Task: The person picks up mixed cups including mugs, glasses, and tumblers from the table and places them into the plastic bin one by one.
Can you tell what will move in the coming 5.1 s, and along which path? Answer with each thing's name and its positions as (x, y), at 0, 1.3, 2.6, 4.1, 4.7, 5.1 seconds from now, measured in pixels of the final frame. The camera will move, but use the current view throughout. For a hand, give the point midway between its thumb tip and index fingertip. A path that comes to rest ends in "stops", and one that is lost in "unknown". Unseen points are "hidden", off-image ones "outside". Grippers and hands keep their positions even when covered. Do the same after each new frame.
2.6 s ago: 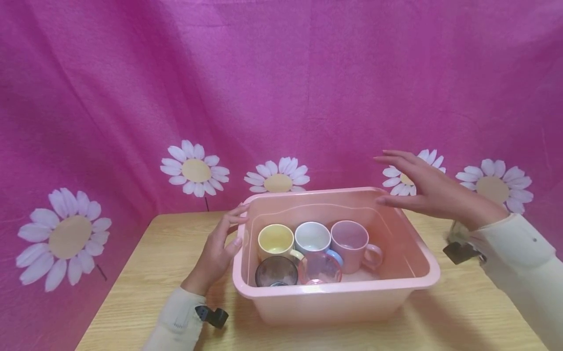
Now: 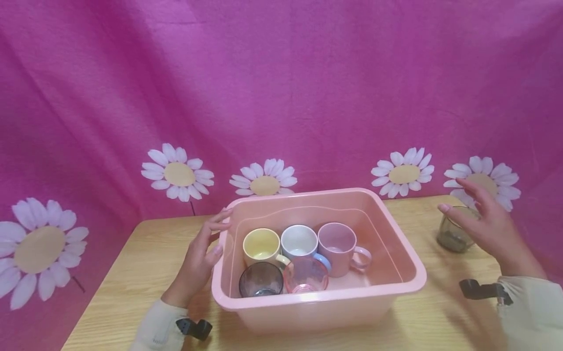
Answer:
smoky gray glass mug: (457, 230) (457, 230) (459, 231) (454, 209) (452, 201) (446, 198)
right hand: (447, 192) (463, 205) (461, 215) (450, 196) (449, 192) (441, 191)

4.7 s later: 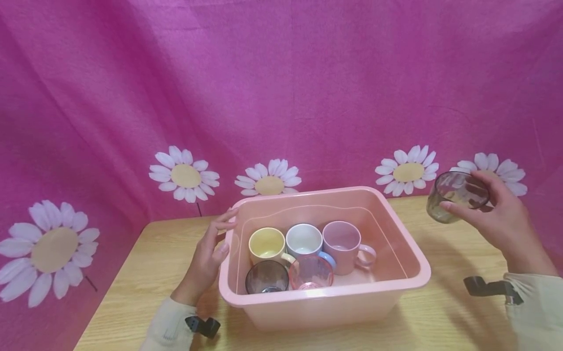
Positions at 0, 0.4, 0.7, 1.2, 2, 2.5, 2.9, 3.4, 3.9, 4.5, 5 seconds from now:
smoky gray glass mug: (455, 197) (449, 195) (443, 192) (438, 190) (434, 185) (419, 192) (401, 200) (386, 207) (375, 214) (368, 222) (365, 232)
right hand: (453, 189) (445, 188) (439, 187) (436, 185) (438, 186) (422, 194) (405, 200) (390, 206) (377, 212) (369, 220) (363, 229)

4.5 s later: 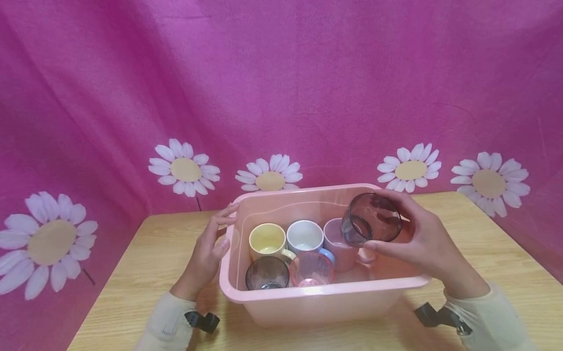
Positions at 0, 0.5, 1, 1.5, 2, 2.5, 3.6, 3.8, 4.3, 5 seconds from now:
smoky gray glass mug: (371, 220) (368, 230) (366, 236) (364, 243) (361, 249) (358, 256) (358, 262) stops
right hand: (372, 218) (366, 227) (361, 234) (357, 239) (354, 249) (350, 254) (346, 262) (346, 263) (348, 263) (350, 267)

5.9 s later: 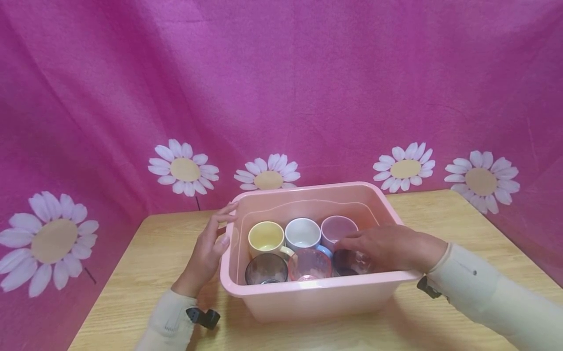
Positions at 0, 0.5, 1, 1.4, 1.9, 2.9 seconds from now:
right hand: (348, 257) (345, 255) (342, 258) (339, 255) (337, 250) unknown

